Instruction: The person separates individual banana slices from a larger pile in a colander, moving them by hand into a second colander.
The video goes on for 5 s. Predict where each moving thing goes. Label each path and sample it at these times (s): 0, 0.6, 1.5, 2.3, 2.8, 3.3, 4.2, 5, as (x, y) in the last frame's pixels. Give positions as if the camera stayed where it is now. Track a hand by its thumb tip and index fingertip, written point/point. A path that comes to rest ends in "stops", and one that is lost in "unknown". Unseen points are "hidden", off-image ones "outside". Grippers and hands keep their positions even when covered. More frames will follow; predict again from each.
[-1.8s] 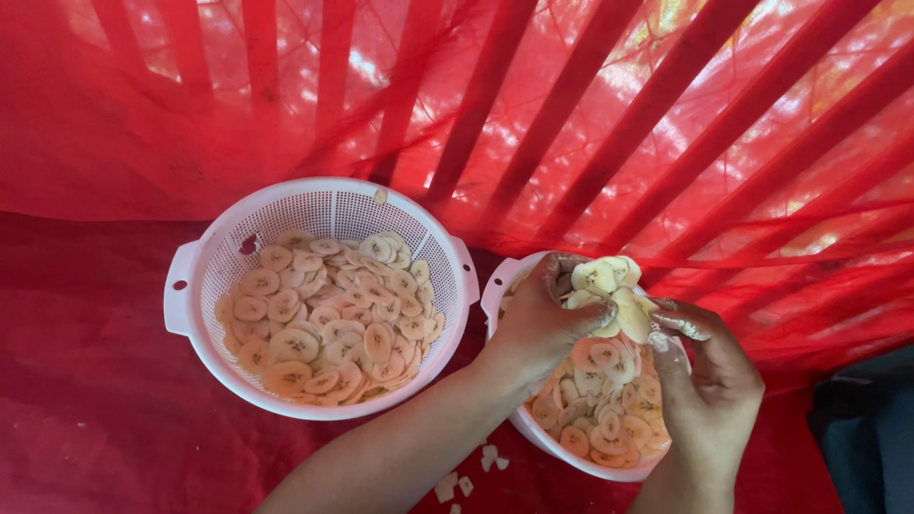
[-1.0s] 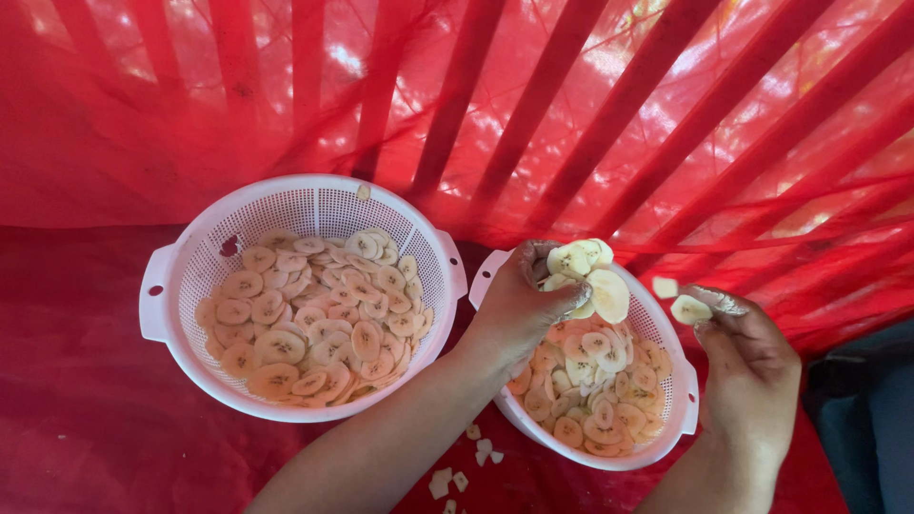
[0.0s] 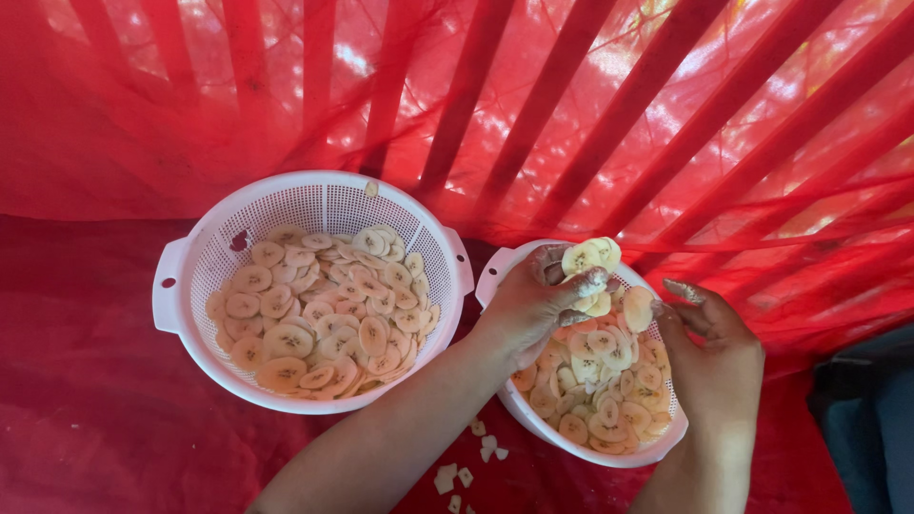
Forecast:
bunch of banana slices: (591, 268) (597, 280) (605, 275) (604, 266) (606, 263) (600, 260) (614, 281) (602, 280)
left hand: (595, 276)/(593, 256) (624, 315)/(603, 264) (597, 294)/(609, 256) (604, 305)/(611, 243) (597, 284)/(601, 250) (593, 285)/(595, 247) (608, 304)/(625, 275) (590, 297)/(603, 262)
right hand: (661, 308)/(673, 288) (633, 336)/(637, 295) (631, 304)/(642, 281) (648, 303)/(656, 284) (640, 307)/(648, 299) (662, 305)/(661, 292) (630, 306)/(631, 272) (685, 296)/(708, 272)

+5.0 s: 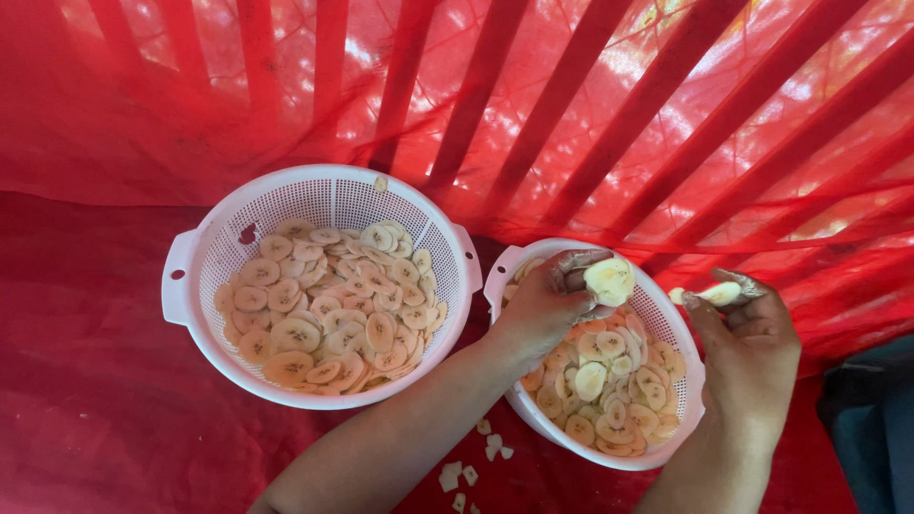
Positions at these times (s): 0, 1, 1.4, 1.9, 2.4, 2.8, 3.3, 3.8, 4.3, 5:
bunch of banana slices: (610, 280) (617, 290) (610, 284) (604, 293) (592, 299) hidden hidden hidden hidden hidden
bunch of banana slices: hidden hidden hidden hidden hidden hidden hidden hidden (497, 238) (598, 281)
left hand: (597, 297)/(610, 261) (594, 269)/(602, 265) (608, 286)/(607, 264) (598, 302)/(603, 272) (578, 300)/(603, 245) (572, 312)/(590, 256) (332, 233)/(346, 227) (338, 238)/(341, 238) (502, 213)/(509, 193) (586, 267)/(591, 239)
right hand: (694, 297)/(717, 273) (653, 308)/(655, 284) (672, 306)/(678, 282) (671, 285)/(674, 267) (692, 306)/(706, 286) (717, 299)/(730, 291) (700, 291)/(705, 286) (695, 296)/(701, 287) (629, 310)/(640, 283) (600, 325)/(600, 299)

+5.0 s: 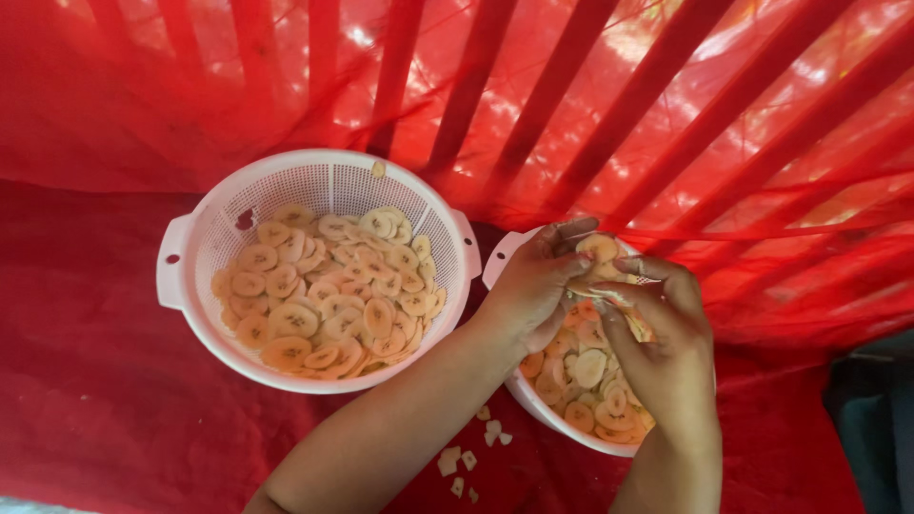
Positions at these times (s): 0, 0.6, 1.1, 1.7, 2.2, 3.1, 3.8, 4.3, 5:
bunch of banana slices: (600, 266) (609, 286) (608, 291) (609, 292) (603, 269) (617, 271) (619, 280) (614, 276) (674, 291)
left hand: (589, 252)/(593, 225) (600, 292)/(610, 242) (603, 296)/(608, 239) (601, 283)/(602, 236) (585, 258)/(589, 222) (596, 264)/(604, 224) (591, 261)/(609, 247) (593, 261)/(599, 233) (467, 205)/(469, 210)
right hand: (602, 308)/(602, 282) (620, 302)/(626, 264) (623, 308)/(628, 263) (628, 310)/(634, 283) (650, 298)/(663, 266) (646, 291)/(662, 264) (639, 296)/(653, 277) (667, 288)/(692, 254) (696, 286)/(698, 276)

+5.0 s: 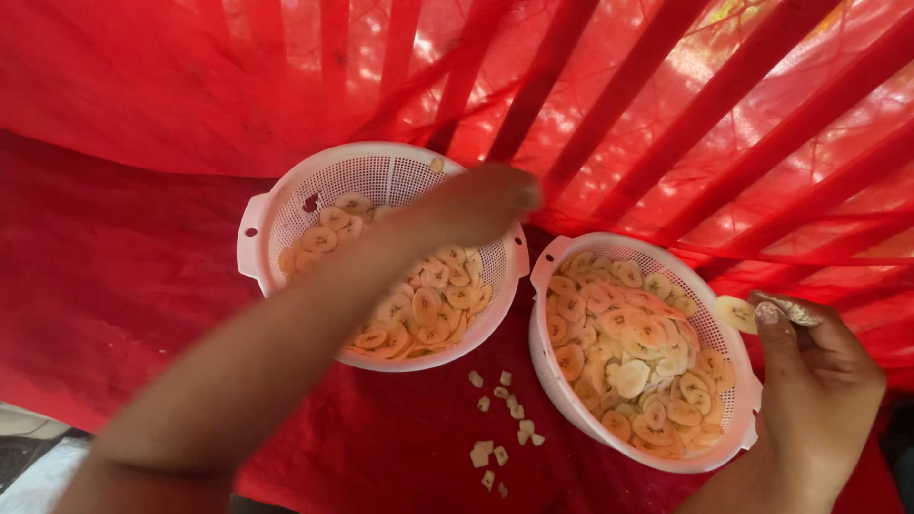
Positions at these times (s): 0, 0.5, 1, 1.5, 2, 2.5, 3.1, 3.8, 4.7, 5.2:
bunch of banana slices: hidden hidden hidden (368, 189) (621, 264) (644, 282) (642, 288) (631, 264) (624, 274) (627, 285)
left hand: (524, 209)/(525, 214) (372, 231)/(373, 226) (352, 244)/(361, 228) (380, 191)/(389, 165) (618, 252)/(628, 239) (645, 277)/(655, 260) (639, 289)/(646, 266) (619, 267)/(628, 237) (606, 261)/(629, 252) (610, 264)/(634, 257)
right hand: (764, 310)/(768, 300) (778, 320)/(784, 303) (776, 313)/(785, 298) (757, 312)/(762, 299) (691, 317)/(696, 282) (688, 305)/(697, 274) (705, 302)/(711, 281) (646, 318)/(646, 285) (637, 313)/(635, 278) (660, 311)/(661, 280)

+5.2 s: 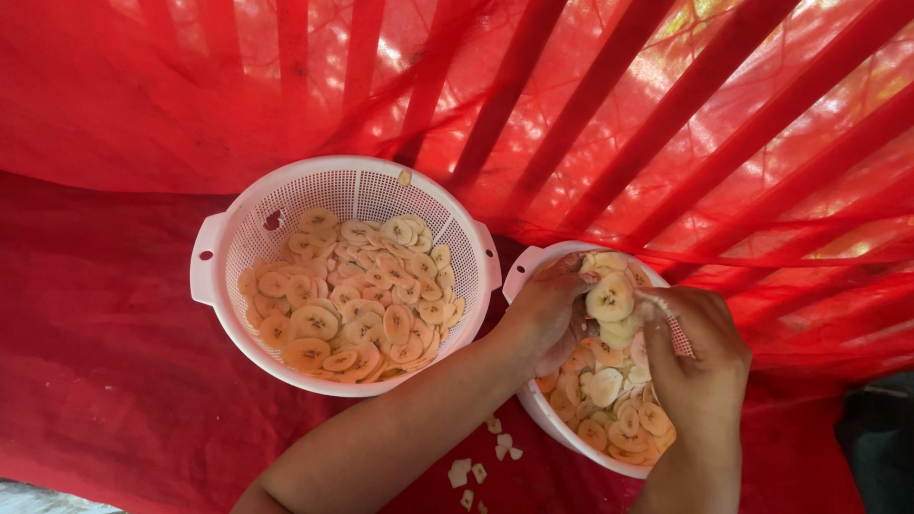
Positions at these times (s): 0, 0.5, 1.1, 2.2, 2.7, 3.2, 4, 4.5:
bunch of banana slices: (611, 293) (604, 277) (607, 284) (608, 280) (606, 299) (611, 314) (619, 310) (620, 312)
left hand: (594, 271)/(617, 264) (590, 272)/(614, 262) (583, 263)/(605, 256) (604, 291)/(606, 252) (605, 315)/(616, 277) (605, 329)/(625, 286) (613, 316)/(631, 279) (610, 324)/(630, 272)
right hand: (645, 317)/(646, 287) (608, 325)/(615, 283) (673, 306)/(683, 285) (643, 304)/(655, 280) (653, 313)/(664, 285) (696, 297)/(708, 282) (720, 300)/(726, 286) (644, 314)/(653, 294)

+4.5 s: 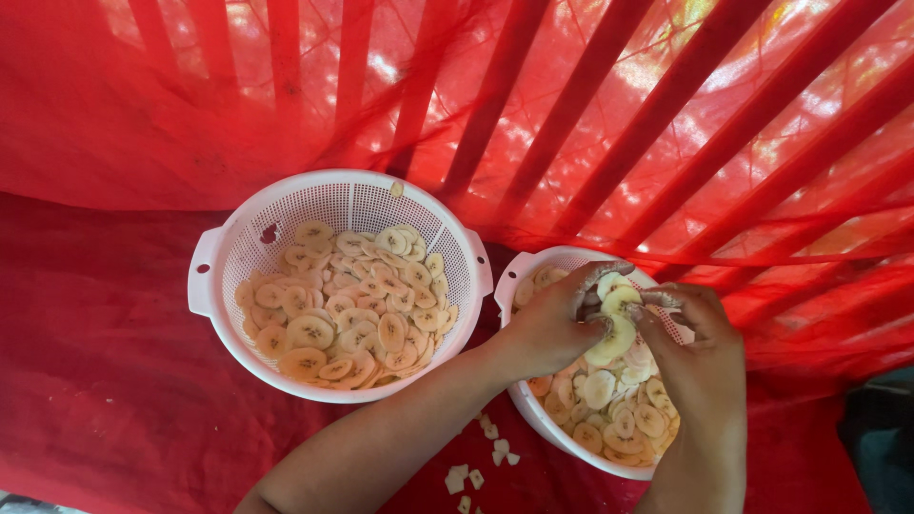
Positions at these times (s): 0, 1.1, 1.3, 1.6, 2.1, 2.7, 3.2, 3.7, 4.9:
bunch of banana slices: (615, 313) (597, 291) (598, 289) (599, 295) (609, 296) (614, 295) (617, 299) (619, 312) (618, 310)
left hand: (605, 325)/(624, 272) (584, 280)/(580, 257) (576, 279)/(579, 259) (586, 284)/(586, 252) (597, 305)/(592, 242) (600, 297)/(596, 238) (594, 306)/(603, 244) (600, 314)/(611, 254) (604, 314)/(616, 262)
right hand: (640, 313)/(648, 294) (698, 300)/(705, 283) (674, 311)/(684, 284) (613, 325)/(614, 293) (685, 296)/(693, 282) (637, 324)/(633, 292) (708, 294)/(723, 266) (682, 304)/(694, 286) (670, 300)/(677, 281)

